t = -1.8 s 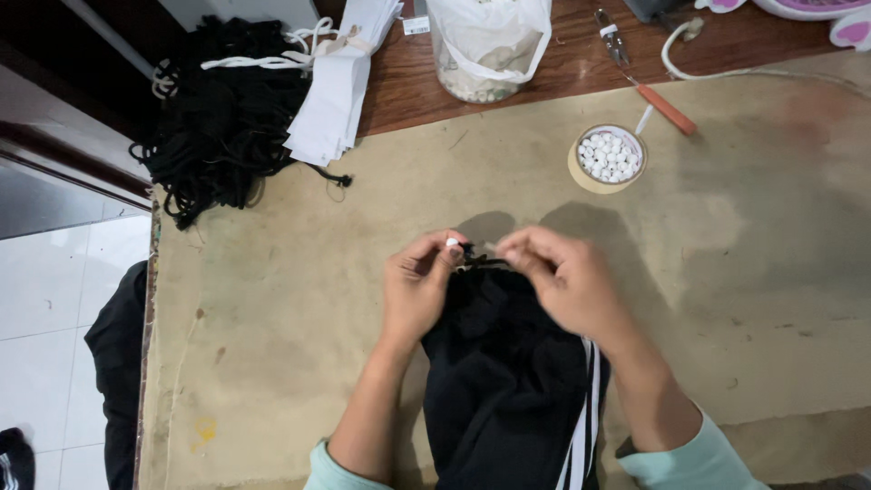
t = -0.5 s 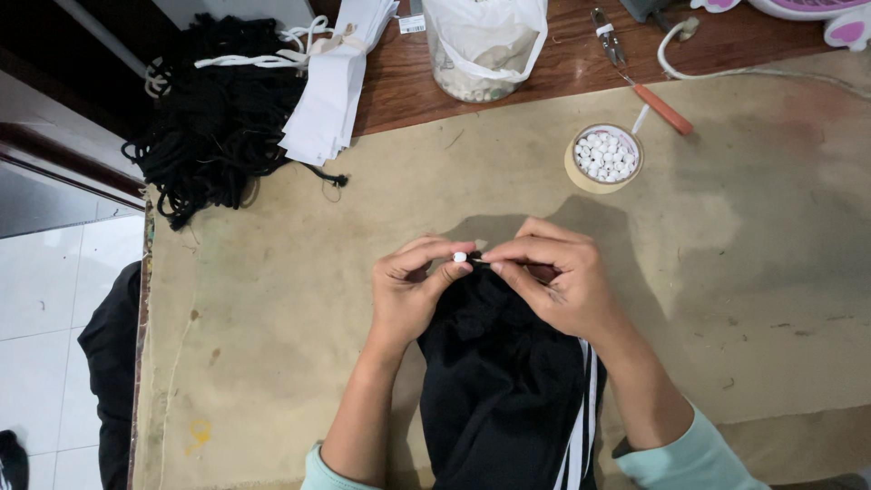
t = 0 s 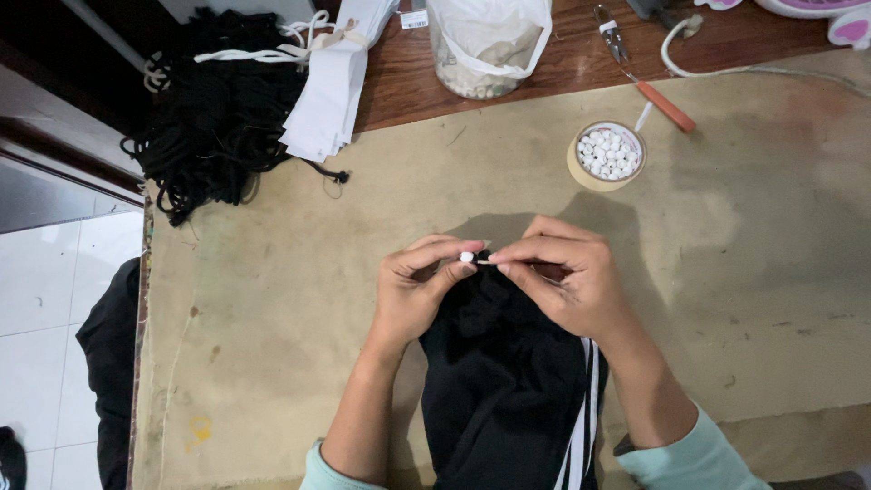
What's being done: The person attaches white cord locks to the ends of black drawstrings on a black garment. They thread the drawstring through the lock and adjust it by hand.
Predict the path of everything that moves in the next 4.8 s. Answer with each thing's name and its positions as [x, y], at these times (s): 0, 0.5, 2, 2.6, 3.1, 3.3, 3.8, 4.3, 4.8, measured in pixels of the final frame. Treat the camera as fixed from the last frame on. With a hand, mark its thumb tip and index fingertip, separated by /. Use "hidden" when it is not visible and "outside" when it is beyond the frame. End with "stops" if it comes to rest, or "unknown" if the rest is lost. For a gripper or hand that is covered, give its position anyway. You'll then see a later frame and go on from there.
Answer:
left hand: [482, 264]/[480, 243] [482, 261]/[478, 241] [474, 256]/[469, 241] [466, 253]/[462, 232] [467, 251]/[465, 233] [468, 252]/[462, 233] [474, 260]/[468, 241] stops
right hand: [498, 262]/[492, 262] [499, 254]/[489, 255] [486, 250]/[479, 245] [478, 255]/[476, 250] [480, 260]/[475, 258] [483, 262]/[479, 261] [487, 260]/[481, 260] [482, 259]/[476, 259] [477, 260]/[474, 256]

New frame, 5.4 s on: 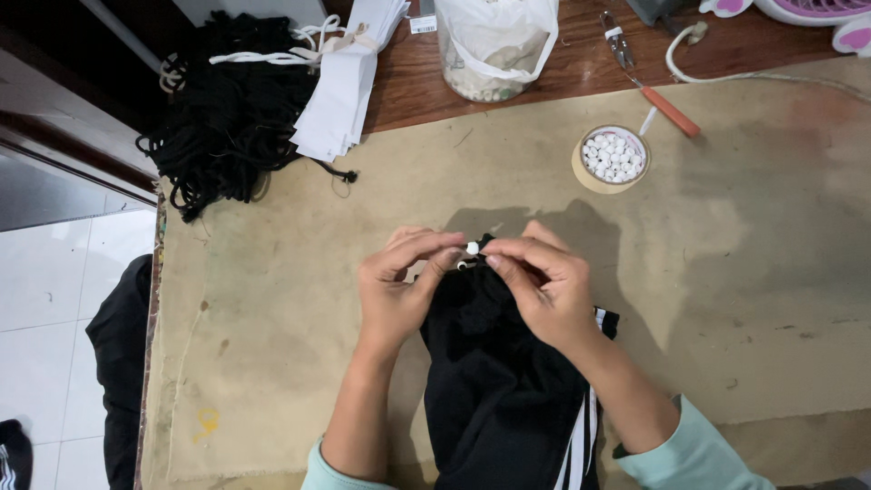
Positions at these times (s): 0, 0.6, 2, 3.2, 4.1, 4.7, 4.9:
thin metal threading needle: hidden hidden [607, 280] [487, 252] [482, 257] [548, 233] [548, 233]
left hand: [465, 250]/[464, 239] [458, 242]/[461, 242] [474, 249]/[468, 261] [477, 250]/[470, 235] [469, 250]/[471, 248] [480, 255]/[486, 242] [475, 253]/[483, 243]
right hand: [487, 255]/[482, 249] [490, 248]/[482, 253] [505, 252]/[499, 261] [495, 247]/[486, 242] [494, 257]/[481, 249] [503, 256]/[508, 198] [491, 266]/[495, 237]

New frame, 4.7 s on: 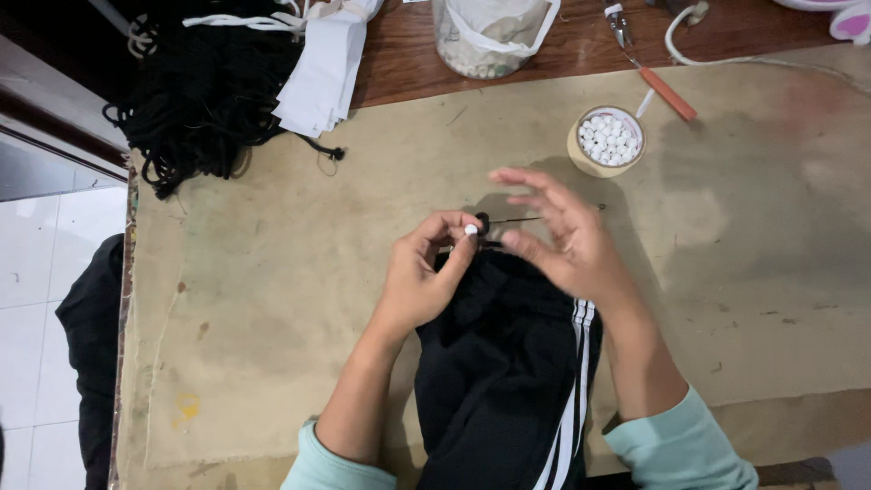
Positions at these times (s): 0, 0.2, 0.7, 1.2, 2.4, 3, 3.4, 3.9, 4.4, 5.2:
black drawstring: [483, 225] [484, 238] [483, 230] [495, 234] [503, 237] [490, 246] [487, 245] [488, 249] [492, 253] [484, 246]
left hand: [474, 237]/[480, 224] [468, 234]/[477, 224] [462, 229]/[469, 219] [473, 239]/[476, 230] [468, 230]/[489, 235] [488, 249]/[486, 244] [487, 247]/[491, 241] [487, 251]/[485, 249] [494, 253]/[489, 252] [487, 262]/[480, 260]
right hand: [498, 238]/[504, 178] [485, 249]/[489, 218] [497, 222]/[500, 226] [515, 209]/[512, 239] [509, 211]/[509, 242] [488, 223]/[493, 252] [487, 224]/[504, 256] [486, 230]/[498, 257] [491, 230]/[499, 258] [489, 243]/[495, 264]

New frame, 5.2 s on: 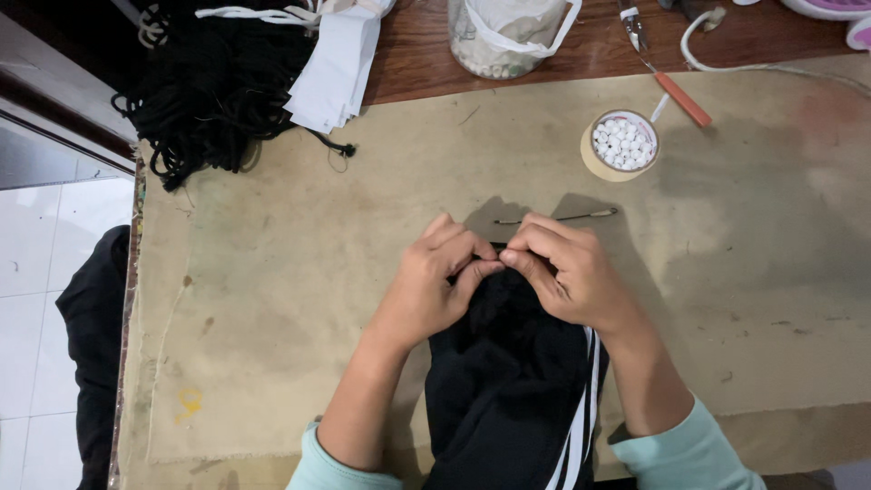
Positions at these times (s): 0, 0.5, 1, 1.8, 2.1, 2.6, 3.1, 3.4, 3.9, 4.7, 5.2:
white cord lock: hidden hidden hidden [453, 250] [459, 248] [456, 251] [453, 254] [452, 256] [468, 245] [490, 230] [497, 232]
black drawstring: [499, 248] [498, 244] [515, 253] [495, 248] [501, 245] [500, 246] [491, 248] [488, 247] [507, 233] stops
left hand: [502, 264]/[495, 262] [499, 245]/[498, 247] [516, 253]/[514, 245] [503, 245]/[492, 245] [503, 248]/[497, 239] [505, 249]/[493, 257] [482, 233]/[462, 275] [479, 228]/[460, 273] [478, 232]/[489, 197] [491, 236]/[488, 213] [496, 236]/[492, 217]
right hand: [504, 245]/[510, 267] [511, 226]/[529, 280] [511, 237]/[537, 274] [492, 254]/[479, 235] [508, 245]/[515, 259] [505, 251]/[505, 275] [489, 253]/[487, 259] [489, 254]/[483, 262] [514, 234]/[512, 232] stops

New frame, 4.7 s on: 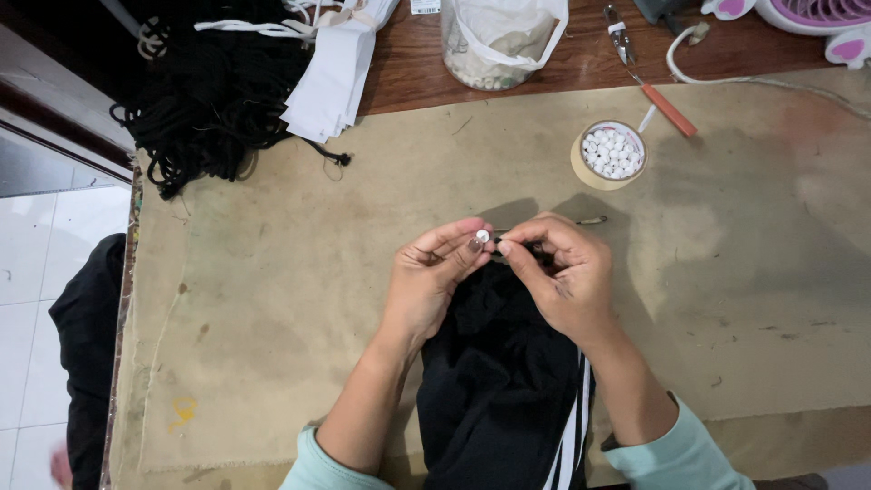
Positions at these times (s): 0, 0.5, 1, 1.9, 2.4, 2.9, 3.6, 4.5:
white cord lock: [482, 237] [488, 239] [491, 231] [490, 244] [465, 236] [432, 222] stops
thin metal threading needle: [582, 222] [582, 222] [582, 222] [582, 222] [533, 229] [450, 239] [462, 236] [449, 238]
black drawstring: [498, 237] [498, 238] [498, 238] [525, 259] [500, 250] [469, 231] [472, 232] [465, 237]
left hand: [482, 243]/[479, 220] [488, 243]/[483, 224] [491, 238]/[487, 218] [493, 243]/[494, 230] [467, 232]/[472, 224] [435, 219]/[431, 206] [445, 225]/[439, 214] [447, 228]/[440, 214]
right hand: [502, 243]/[501, 241] [500, 243]/[500, 242] [497, 233]/[500, 241] [483, 252]/[505, 252] [544, 227]/[543, 217] [492, 247]/[471, 242] [503, 252]/[481, 249] [485, 254]/[465, 242]

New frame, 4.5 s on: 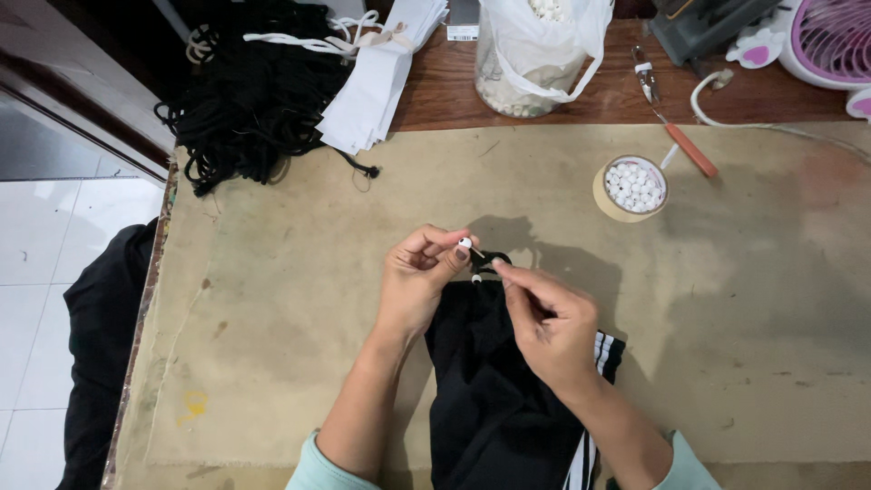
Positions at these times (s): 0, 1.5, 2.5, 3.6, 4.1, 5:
white cord lock: [464, 244] [478, 247] [495, 266] [506, 272] stops
thin metal threading needle: [485, 257] [483, 255] [473, 269] [477, 272] [562, 279] [578, 286]
black drawstring: [490, 257] [487, 263] [497, 277] [512, 279] stops
left hand: [473, 246]/[468, 232] [485, 248]/[486, 232] [488, 270]/[485, 260] [492, 272]/[493, 268] [513, 275]/[507, 253] [503, 273]/[505, 258]
right hand: [512, 275]/[493, 262] [509, 264]/[489, 268] [508, 269]/[502, 266] [524, 264]/[513, 272] stops

